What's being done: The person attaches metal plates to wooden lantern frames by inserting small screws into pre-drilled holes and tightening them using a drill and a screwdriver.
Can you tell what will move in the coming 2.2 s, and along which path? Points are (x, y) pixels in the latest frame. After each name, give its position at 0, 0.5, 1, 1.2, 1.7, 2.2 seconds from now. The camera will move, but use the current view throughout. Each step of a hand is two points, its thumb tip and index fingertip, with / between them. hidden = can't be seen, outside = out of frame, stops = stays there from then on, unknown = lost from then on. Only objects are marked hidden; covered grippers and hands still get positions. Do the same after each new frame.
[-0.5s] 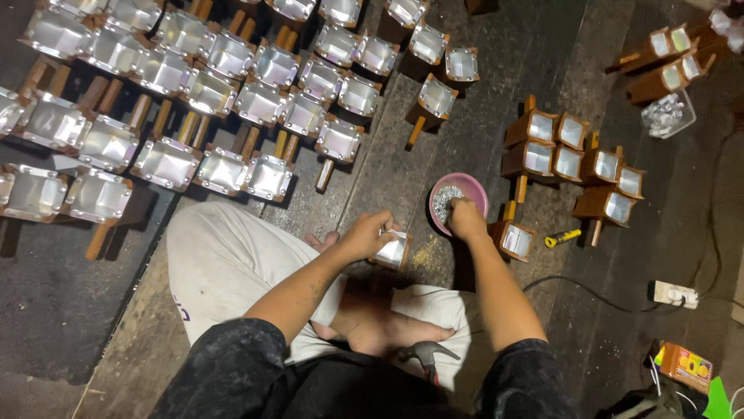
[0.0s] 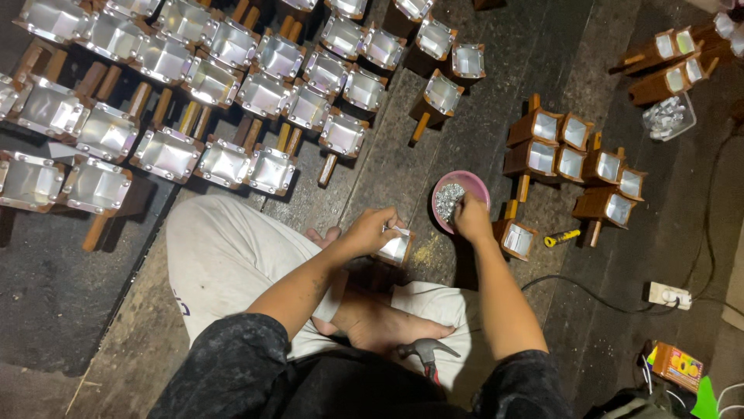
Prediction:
small silver screw: hidden (461, 206) (445, 217) (422, 221) (405, 230) (404, 230)
right hand: (458, 207)/(459, 206) (463, 209)/(459, 202) (451, 222)/(446, 214) (430, 228)/(426, 221) (408, 231)/(407, 225) (405, 234)/(405, 228)

